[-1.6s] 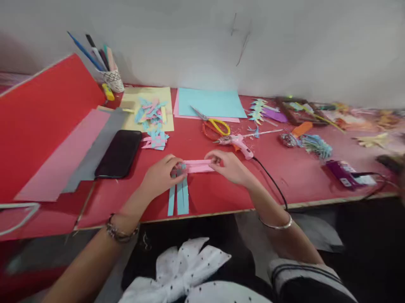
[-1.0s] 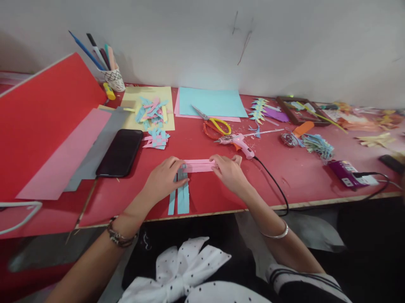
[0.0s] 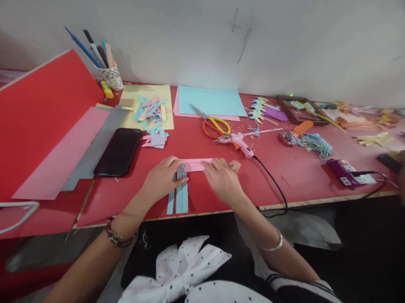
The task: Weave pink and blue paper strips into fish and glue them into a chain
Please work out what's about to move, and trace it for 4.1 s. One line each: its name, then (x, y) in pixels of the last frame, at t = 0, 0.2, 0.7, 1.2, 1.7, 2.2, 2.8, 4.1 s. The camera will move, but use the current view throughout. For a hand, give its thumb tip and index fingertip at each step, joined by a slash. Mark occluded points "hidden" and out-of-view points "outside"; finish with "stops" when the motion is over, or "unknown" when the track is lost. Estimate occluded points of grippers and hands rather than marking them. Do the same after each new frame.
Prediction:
left hand: (185, 177)/(183, 165) (187, 176)/(184, 166) (186, 177)/(183, 164) (186, 176)/(184, 165) (186, 176)/(185, 165) (185, 177)/(190, 166) (186, 177)/(190, 164) (185, 178)/(185, 157)
right hand: (208, 168)/(203, 166) (189, 178)/(186, 170) (202, 177)/(201, 172) (214, 173)/(215, 170) (204, 181)/(205, 171) (202, 184)/(203, 171) (202, 186)/(202, 171) (210, 157)/(203, 160)

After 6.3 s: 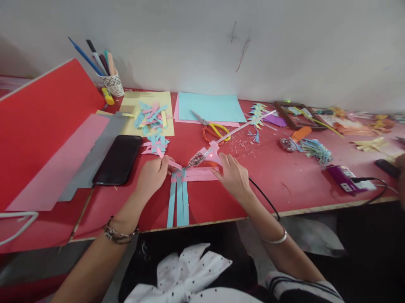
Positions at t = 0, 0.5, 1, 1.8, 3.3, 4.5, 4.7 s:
pink hot glue gun: (211, 154) (209, 155) (215, 154) (229, 154) (229, 140) (249, 148) (250, 149)
left hand: (168, 157)/(175, 166) (166, 158)/(175, 165) (167, 159)/(175, 165) (167, 158)/(175, 165) (168, 158)/(175, 167) (170, 158)/(176, 162) (182, 165)/(183, 166)
right hand: (211, 168)/(216, 157) (214, 167)/(216, 156) (220, 166)/(220, 156) (237, 166)/(237, 158) (228, 152)/(232, 144) (246, 152)/(253, 146) (214, 165)/(216, 146)

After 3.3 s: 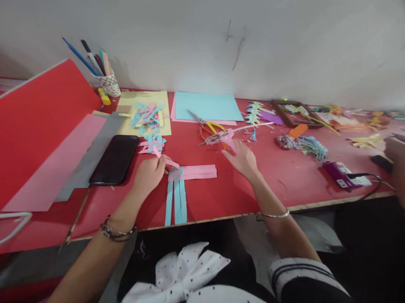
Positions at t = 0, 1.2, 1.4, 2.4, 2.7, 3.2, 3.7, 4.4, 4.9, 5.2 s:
pink hot glue gun: (226, 138) (246, 146) stops
left hand: (164, 156)/(172, 165) (167, 157)/(173, 161) (178, 163)/(180, 165) (186, 174)/(182, 163) (177, 166)/(182, 161) (174, 167)/(181, 161) (174, 165)/(180, 161) (175, 162)/(179, 161) (178, 174)/(175, 174) (181, 165)/(180, 163)
right hand: (224, 150)/(229, 142) (242, 150)/(250, 144) (210, 163)/(212, 144) (213, 165)/(209, 165) (214, 164)/(209, 165) (214, 162)/(210, 164) (191, 177)/(195, 171) (220, 169)/(219, 168) (234, 176)/(229, 174) (235, 177)/(228, 174)

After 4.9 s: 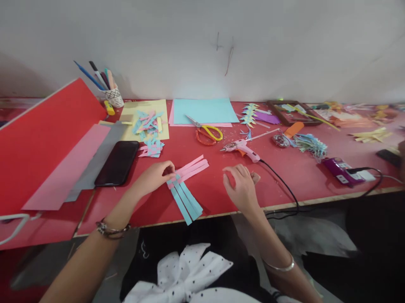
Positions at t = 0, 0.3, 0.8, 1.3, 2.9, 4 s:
woven pink and blue paper strips: (180, 179) (179, 173) (189, 161) (187, 162) (176, 127) (187, 178)
left hand: (175, 174)/(172, 174) (176, 165)/(177, 164) (190, 154)/(189, 158) (190, 156)/(186, 163) (165, 124)/(161, 135) (178, 180)/(179, 169)
right hand: (227, 174)/(223, 172) (227, 175)/(222, 172) (205, 158)/(202, 150) (198, 155)/(196, 158) (210, 121)/(209, 117) (201, 173)/(190, 168)

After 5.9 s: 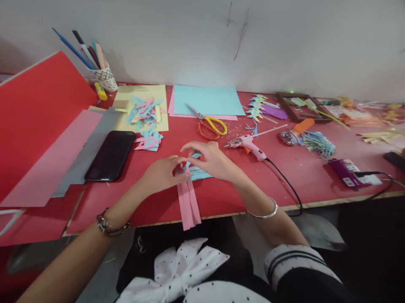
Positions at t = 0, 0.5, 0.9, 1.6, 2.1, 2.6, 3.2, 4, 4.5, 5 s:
pink hot glue gun: (247, 142) (247, 142) (246, 142) (246, 140) (216, 157) (214, 157) (222, 156) (239, 154) (250, 153) (223, 154)
left hand: (189, 171)/(186, 167) (175, 159)/(182, 164) (165, 160)/(179, 166) stops
right hand: (187, 157)/(181, 155) (233, 147)/(227, 145) (248, 151)/(253, 147) (240, 153)/(245, 147) (214, 168)/(221, 158) (216, 167)/(220, 159) (225, 165)/(226, 158) (242, 164)/(242, 155) (252, 163)/(252, 155) (219, 166)/(226, 156)

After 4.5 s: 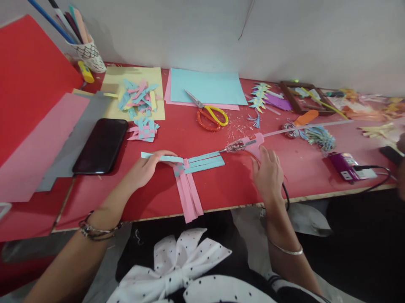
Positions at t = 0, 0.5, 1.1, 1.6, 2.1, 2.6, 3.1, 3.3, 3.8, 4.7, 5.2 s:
pink hot glue gun: (253, 146) (225, 147) (216, 149) (228, 148) (250, 146) (265, 138) (259, 141) stops
left hand: (163, 153)/(178, 157) (161, 154)/(177, 156) (160, 154)/(177, 155) (160, 154)/(176, 155) (161, 153)/(177, 156) (163, 152)/(179, 158) (183, 164)/(182, 154) (180, 167)/(180, 159) stops
right hand: (255, 157)/(255, 148) (220, 159)/(228, 148) (219, 159)/(221, 149) (229, 159)/(231, 149) (247, 159)/(252, 148) (255, 149)/(264, 141) (196, 159)/(197, 138) (206, 149)/(204, 143) (216, 150)/(212, 152) (196, 170)/(190, 160) (207, 164)/(207, 158)

